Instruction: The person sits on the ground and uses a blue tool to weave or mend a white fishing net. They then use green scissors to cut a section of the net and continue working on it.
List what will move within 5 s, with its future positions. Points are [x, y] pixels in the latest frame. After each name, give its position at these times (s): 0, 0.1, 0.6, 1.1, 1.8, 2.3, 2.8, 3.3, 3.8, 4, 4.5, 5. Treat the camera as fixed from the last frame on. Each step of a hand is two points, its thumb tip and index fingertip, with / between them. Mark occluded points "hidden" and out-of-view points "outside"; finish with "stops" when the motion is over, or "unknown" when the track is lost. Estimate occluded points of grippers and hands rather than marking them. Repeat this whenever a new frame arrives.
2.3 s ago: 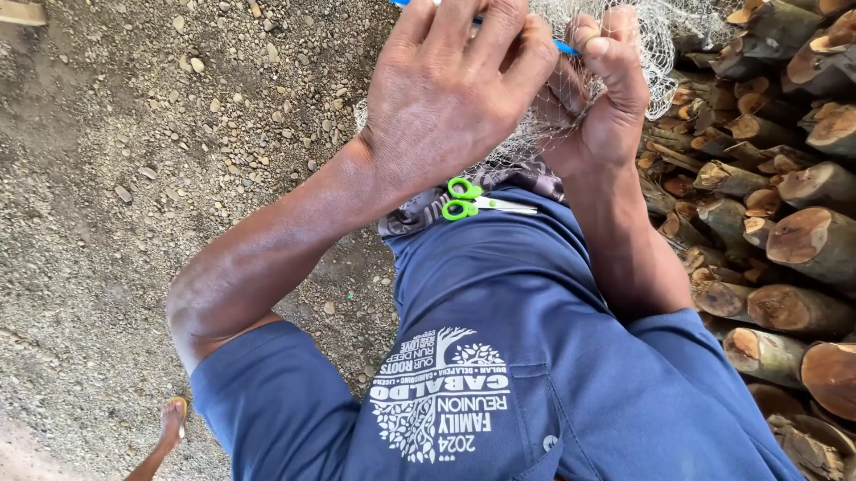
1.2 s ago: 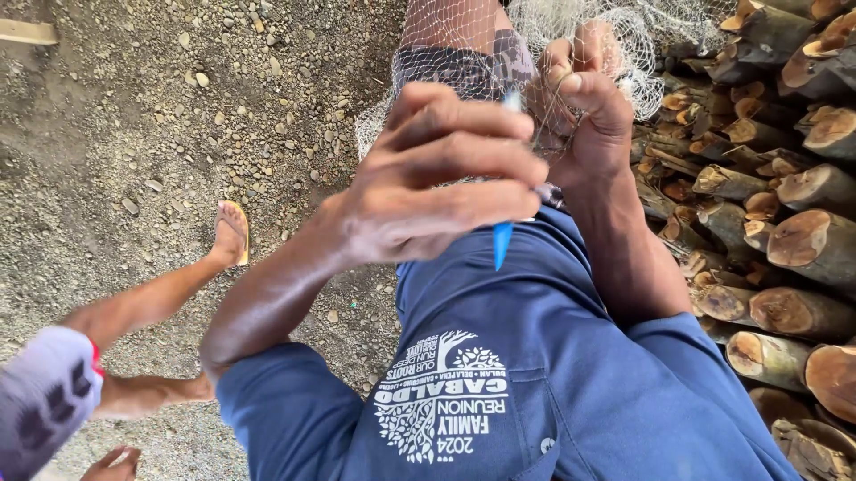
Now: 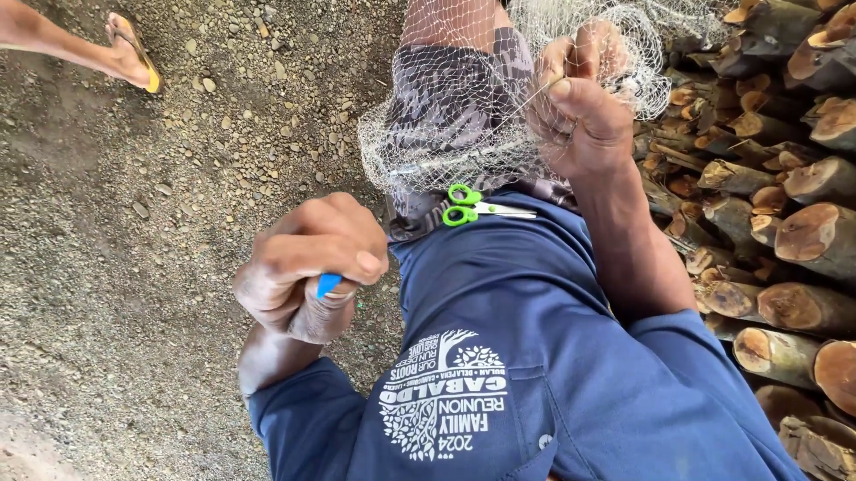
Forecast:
blue netting needle: [334, 267] [341, 264] [412, 326] [291, 272] [462, 86] [492, 62] [541, 59] [563, 198] [473, 60] [451, 42] [489, 100] [531, 249]
white fishing net: [528, 96] [527, 95] [526, 93] [527, 93] [531, 90] [533, 76] [536, 70] [531, 89] [541, 83] [539, 85] [534, 84] [525, 91]
left hand: [347, 287]/[373, 268] [352, 277]/[378, 263] [437, 347]/[456, 324] [312, 281]/[345, 271] [506, 78]/[509, 67] [547, 91]/[546, 40] [590, 89]/[610, 43] [598, 230]/[610, 239] [511, 78]/[532, 59] [505, 58]/[517, 48] [530, 127]/[563, 108] [551, 295]/[560, 297]
right hand: [551, 91]/[564, 56] [550, 87]/[551, 80] [549, 92]/[560, 66] [545, 97]/[544, 84] [559, 94]/[560, 79] [550, 85]/[536, 79] [548, 97]/[527, 76] [542, 103]/[546, 83] [565, 89]/[548, 105] [560, 90]/[562, 76] [564, 95]/[538, 80] [551, 102]/[590, 79]

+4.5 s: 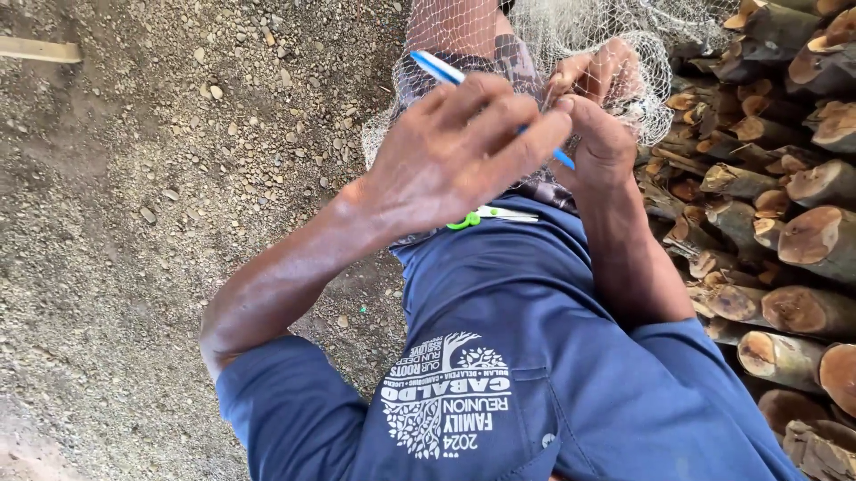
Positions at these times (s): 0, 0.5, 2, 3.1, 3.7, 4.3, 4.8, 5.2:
blue netting needle: [494, 107] [535, 252] [520, 249] [577, 228] [522, 91] [573, 87] [556, 227] [514, 48]
left hand: [534, 133]/[566, 114] [555, 297]/[564, 299] [538, 261]/[559, 257] [619, 244]/[644, 238] [574, 84]/[582, 68] [613, 108]/[615, 83] [559, 256]/[543, 215] [548, 71]/[578, 67]
right hand: [567, 101]/[542, 87] [555, 108]/[593, 86] [585, 74]/[582, 62] [674, 72]/[662, 71] [637, 91]/[613, 85] [601, 79]/[588, 85] [594, 98]/[585, 93] [560, 113]/[565, 110]

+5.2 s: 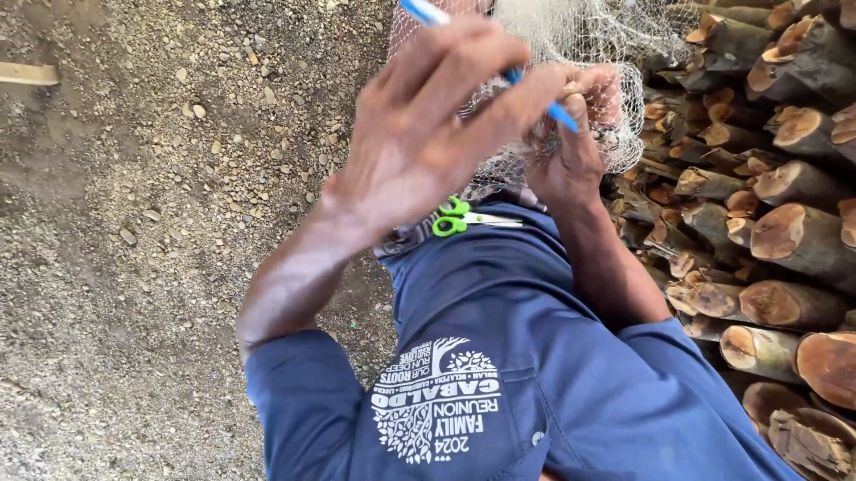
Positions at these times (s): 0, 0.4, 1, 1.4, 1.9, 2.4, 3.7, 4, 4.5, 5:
blue netting needle: [492, 59] [471, 35] [509, 155] [450, 260] [404, 258] [411, 236] [579, 275] [606, 255] [476, 93] [513, 86]
white fishing net: [522, 100] [523, 102] [517, 99] [508, 105] [511, 107] [514, 107] [506, 113] [496, 110] [515, 104] [510, 101]
left hand: [525, 80]/[553, 75] [504, 59]/[516, 46] [522, 190]/[532, 181] [420, 310]/[462, 272] [416, 292]/[421, 268] [407, 292]/[435, 248] [609, 279]/[610, 286] [658, 274]/[647, 265] [510, 101]/[528, 83] [538, 103]/[560, 61]
right hand: [539, 124]/[544, 121] [564, 101]/[565, 92] [566, 104]/[564, 95] [564, 106]/[565, 95] [561, 111]/[562, 103] [564, 113]/[564, 99] [571, 112]/[577, 98] [589, 119]/[581, 114] [578, 100]/[567, 104] [560, 106]/[545, 91]

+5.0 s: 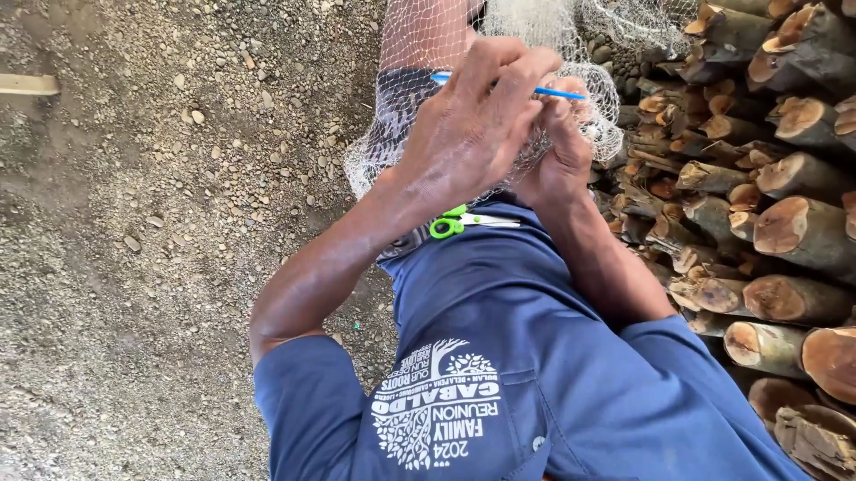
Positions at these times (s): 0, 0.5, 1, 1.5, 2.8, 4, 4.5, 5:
blue netting needle: [508, 87] [560, 123] [475, 86] [456, 66] [507, 298] [514, 259] [451, 219] [475, 183]
white fishing net: [506, 102] [506, 100] [515, 103] [519, 102] [495, 118] [486, 118] [492, 114] [495, 111]
left hand: [534, 104]/[555, 60] [581, 154]/[597, 128] [512, 109]/[539, 90] [515, 100]/[514, 92] [503, 325]/[533, 321] [529, 264]/[549, 257] [473, 224]/[499, 204] [510, 180]/[534, 166]
right hand: [557, 106]/[541, 91] [537, 108]/[529, 99] [533, 103]/[544, 95] [530, 108]/[535, 92] [532, 124]/[539, 114] [575, 88]/[563, 98] [580, 123]/[583, 107] [588, 130]/[597, 119]

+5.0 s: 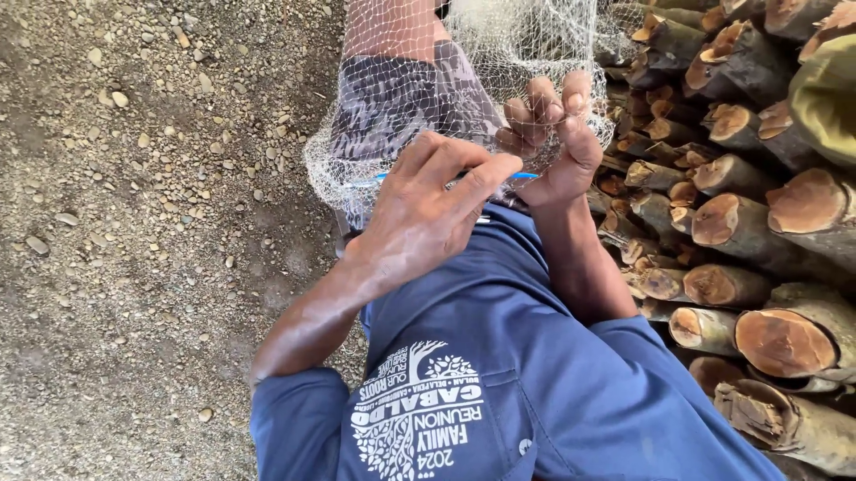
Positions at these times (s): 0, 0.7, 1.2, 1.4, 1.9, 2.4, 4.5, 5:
blue netting needle: [455, 175] [445, 153] [448, 134] [461, 134] [494, 122] [496, 133] hidden [593, 36]
white fishing net: [471, 102] [472, 107] [478, 107] [477, 105] [466, 103] [475, 108] [522, 115] [533, 124]
left hand: [490, 172]/[515, 158] [471, 149]/[502, 142] [477, 127]/[495, 106] [481, 131]/[504, 108] [530, 160]/[531, 101] [511, 156]/[527, 139] unknown
right hand: [563, 124]/[571, 113] [559, 120]/[568, 110] [542, 127]/[535, 122] [544, 126]/[549, 114] [517, 127]/[493, 101] [517, 140]/[517, 131] [563, 105]/[543, 81] [593, 111]/[588, 102]

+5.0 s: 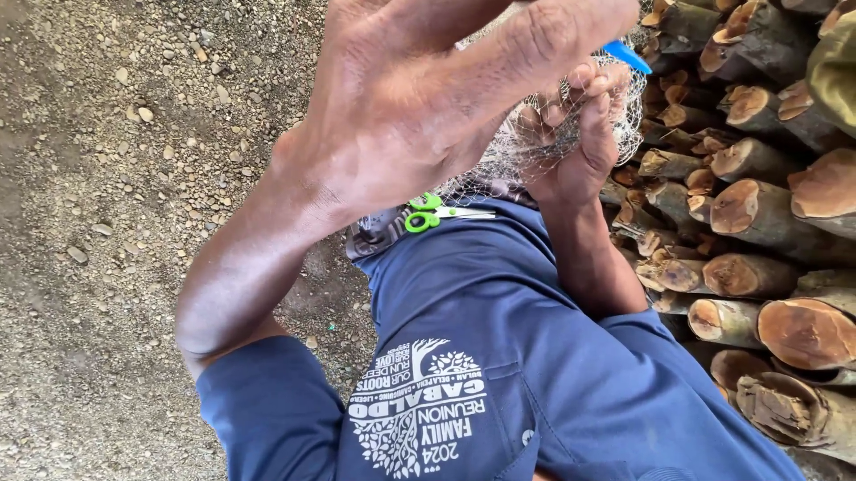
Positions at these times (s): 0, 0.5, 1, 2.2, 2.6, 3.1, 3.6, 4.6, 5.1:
blue netting needle: [568, 27] [594, 56] [528, 28] [497, 133] [470, 29] [418, 49] [386, 225] [521, 309] [482, 176]
white fishing net: [535, 118] [533, 126] [552, 94] [510, 86] [485, 109] [484, 116] [487, 111] [480, 120] [478, 118]
left hand: [579, 18]/outside [582, 47]/[620, 62] [553, 54]/[548, 55] [524, 160]/[552, 155] [452, 44]/[466, 1] [372, 30]/[384, 6] [369, 252]/[395, 225] [539, 319]/[567, 316] [499, 182]/[518, 159]
right hand: [596, 100]/[590, 92] [568, 99]/[568, 73] [574, 114]/[567, 103] [562, 112]/[558, 104] [562, 109]/[558, 105] [544, 125]/[560, 115] [525, 133]/[548, 121] [523, 123]/[532, 116] [531, 128]/[533, 112]

